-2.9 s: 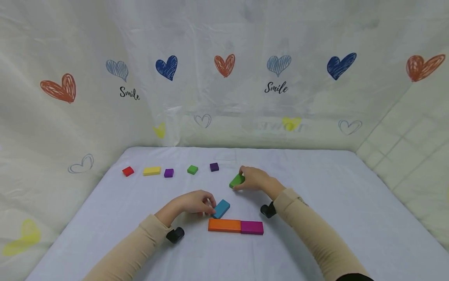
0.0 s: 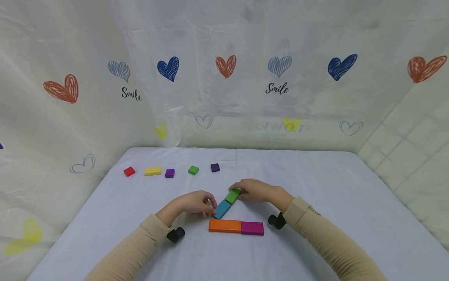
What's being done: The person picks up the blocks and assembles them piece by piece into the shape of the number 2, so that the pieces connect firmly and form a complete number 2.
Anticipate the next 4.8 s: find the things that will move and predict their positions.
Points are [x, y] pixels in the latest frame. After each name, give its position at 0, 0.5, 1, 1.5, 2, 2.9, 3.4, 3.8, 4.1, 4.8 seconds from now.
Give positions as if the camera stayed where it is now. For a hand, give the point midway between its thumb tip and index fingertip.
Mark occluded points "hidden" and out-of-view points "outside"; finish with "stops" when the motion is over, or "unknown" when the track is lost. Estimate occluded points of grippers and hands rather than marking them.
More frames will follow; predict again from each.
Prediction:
left hand: [221, 212] [221, 213] [221, 212] [221, 212] [221, 212] [221, 212] [220, 209] [215, 197] [208, 184] [202, 165]
right hand: [240, 196] [239, 196] [240, 194] [239, 196] [239, 197] [240, 195] [242, 193] [243, 194] [243, 198] [246, 210]

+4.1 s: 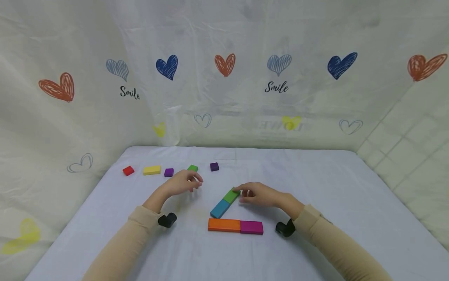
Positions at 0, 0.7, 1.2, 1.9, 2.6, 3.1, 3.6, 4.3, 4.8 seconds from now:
small dark purple block: [214, 166] [214, 166] [214, 166] [214, 167] [214, 167] [215, 168] [220, 169] [225, 172] [228, 175]
left hand: [207, 184] [202, 165] [211, 163] [218, 166] [218, 168] [220, 169] [224, 170] [229, 172] [232, 174]
right hand: [243, 198] [246, 210] [244, 213] stops

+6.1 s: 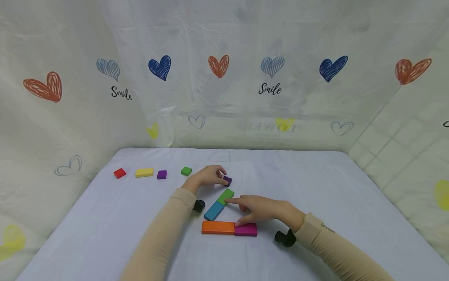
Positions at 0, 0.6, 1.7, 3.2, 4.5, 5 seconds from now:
left hand: [233, 180] [233, 179] [233, 183] [235, 184] [234, 181] [224, 171]

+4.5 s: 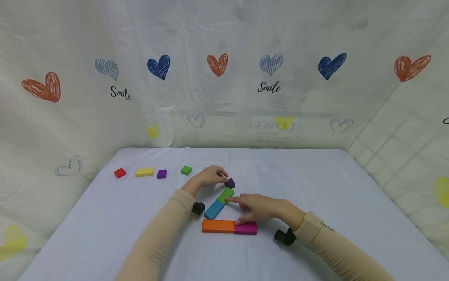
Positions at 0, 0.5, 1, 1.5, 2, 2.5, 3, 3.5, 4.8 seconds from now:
small green square block: [186, 170] [186, 170] [186, 170] [186, 170] [186, 170] [187, 169] [187, 169] [187, 170] [200, 168]
left hand: [234, 179] [224, 169] [201, 163] [187, 167] [190, 170] [193, 169] [194, 171] [194, 172] [208, 170]

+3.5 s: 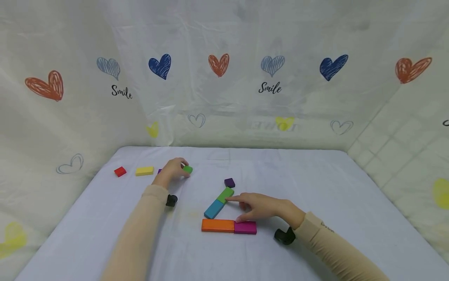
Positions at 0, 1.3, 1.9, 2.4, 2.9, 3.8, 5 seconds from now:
small green square block: [187, 169] [201, 167] [211, 170] [217, 170] [220, 172] [222, 174] [223, 175]
left hand: [194, 171] [208, 169] [219, 171] [225, 173] [228, 174] stops

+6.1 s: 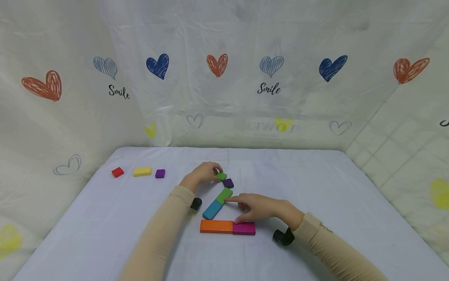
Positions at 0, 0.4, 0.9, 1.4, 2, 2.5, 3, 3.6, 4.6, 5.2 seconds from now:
small bright purple block: [161, 173] [161, 173] [161, 173] [161, 173] [161, 173] [161, 173] [161, 173] [167, 173] [181, 170] [190, 169]
left hand: [227, 178] [227, 178] [225, 176] [212, 172] [188, 166] [169, 168] [167, 174] [173, 175] [187, 172] [196, 171]
right hand: [236, 213] [236, 213] [236, 213] [236, 209] [235, 195] [234, 188] stops

